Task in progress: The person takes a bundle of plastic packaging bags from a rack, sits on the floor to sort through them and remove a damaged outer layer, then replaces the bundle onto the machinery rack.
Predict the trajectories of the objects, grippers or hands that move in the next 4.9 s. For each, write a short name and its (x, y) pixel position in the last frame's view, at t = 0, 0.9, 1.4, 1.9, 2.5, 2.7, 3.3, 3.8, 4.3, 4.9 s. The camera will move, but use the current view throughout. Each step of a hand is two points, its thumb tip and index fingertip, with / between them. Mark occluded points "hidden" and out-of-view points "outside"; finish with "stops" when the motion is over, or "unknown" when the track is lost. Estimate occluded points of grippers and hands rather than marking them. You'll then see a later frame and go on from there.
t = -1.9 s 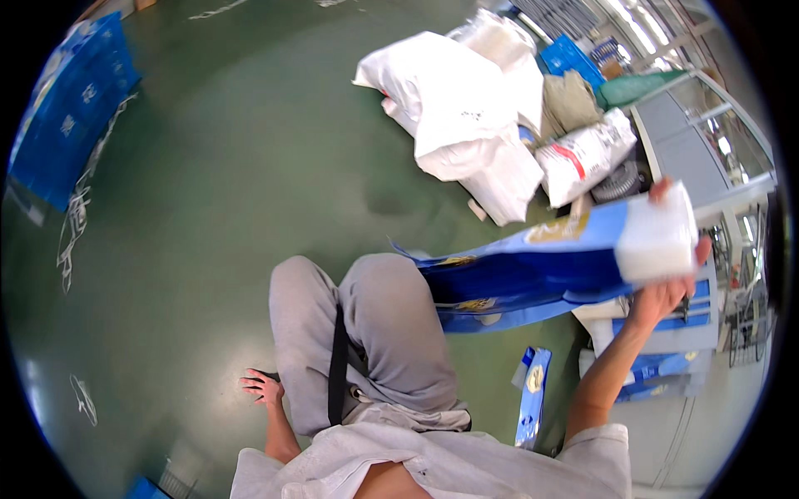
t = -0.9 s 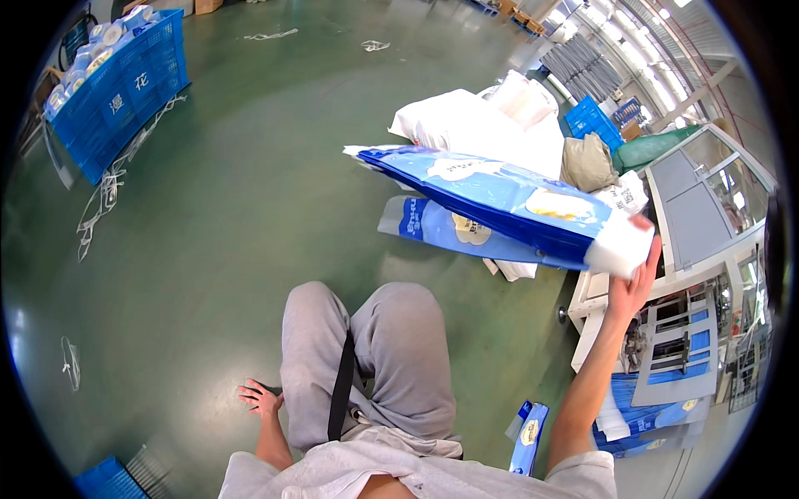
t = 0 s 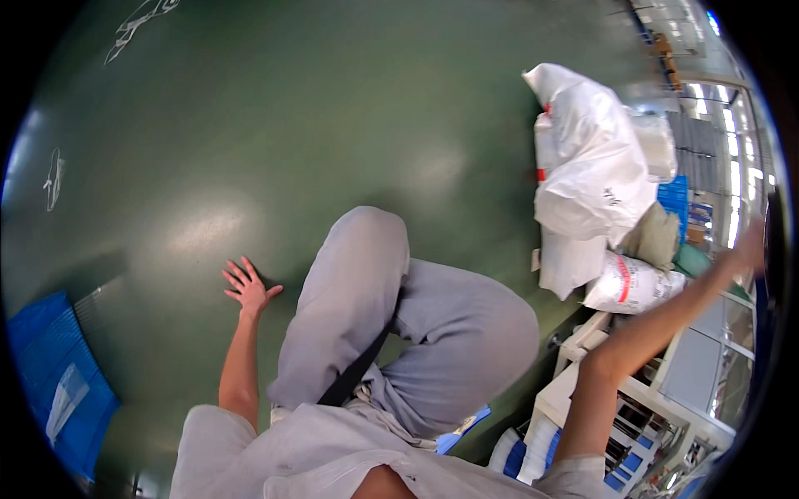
bundle of blue plastic packaging bags: hidden (530, 316) (565, 251) (647, 213) (550, 394) (617, 456) (416, 110) (542, 324) outside outside
left hand: (277, 291)/(238, 259) (276, 286)/(237, 254) (281, 283)/(241, 251) (288, 283)/(247, 249) (284, 287)/(246, 253) (284, 287)/(245, 254) (277, 293)/(238, 259) (383, 393)/(377, 351) outside outside
right hand: (731, 204)/(740, 209) (601, 330)/(586, 349) (696, 232)/(685, 231) (734, 345)/(741, 325) (636, 446)/(637, 436) unknown

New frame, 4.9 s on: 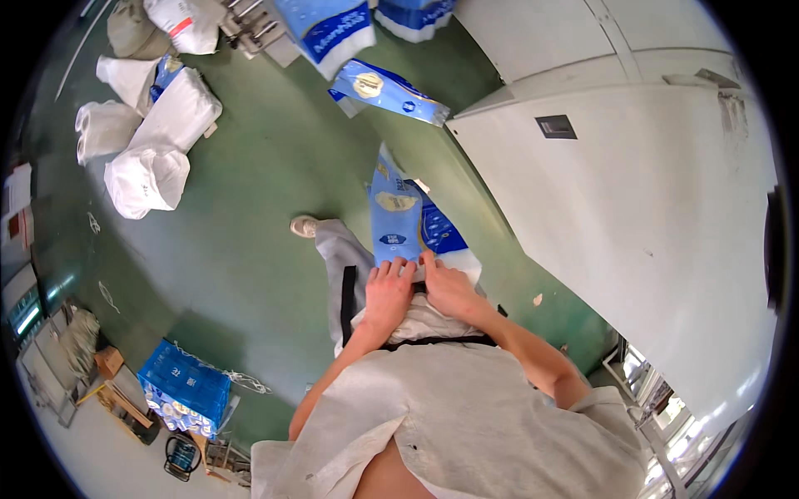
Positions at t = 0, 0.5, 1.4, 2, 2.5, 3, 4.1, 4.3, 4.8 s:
bundle of blue plastic packaging bags: (409, 222) (443, 196) (322, 26) (239, 24) outside outside hidden outside outside
left hand: (407, 286)/(412, 267) (430, 243)/(432, 224) (364, 61)/(356, 47) (242, 51)/(233, 41) (240, 42)/(231, 8) outside (455, 25)/(455, 25) (459, 31)/(456, 36) (488, 42)/(484, 42)
right hand: (432, 284)/(426, 261) (449, 240)/(448, 218) (392, 51)/(375, 34) (265, 15)/(246, 7) outside unknown

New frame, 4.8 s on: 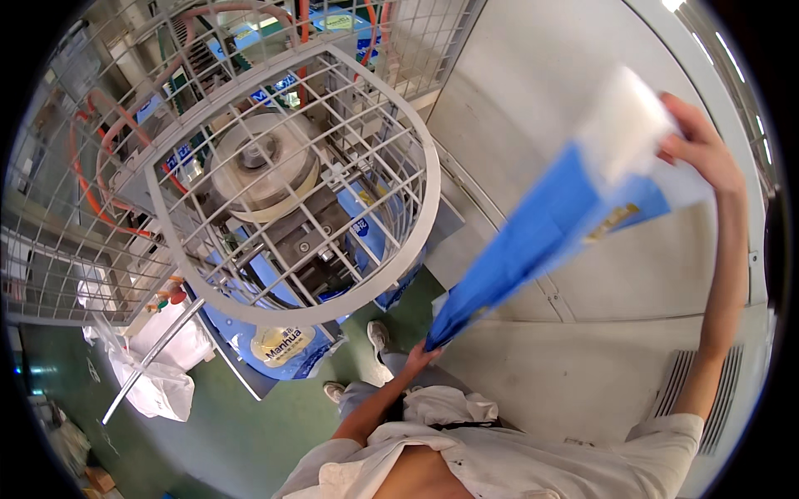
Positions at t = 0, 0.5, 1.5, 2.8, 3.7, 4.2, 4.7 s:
bundle of blue plastic packaging bags: (537, 237) (607, 216) (459, 217) (536, 396) (554, 325) (530, 261) (461, 245)
left hand: (440, 349)/(438, 341) (468, 308)/(464, 303) (408, 350)/(405, 349) (398, 372)/(401, 363) (416, 325)/(402, 308) (416, 341)/(414, 332) (446, 371)/(445, 362)

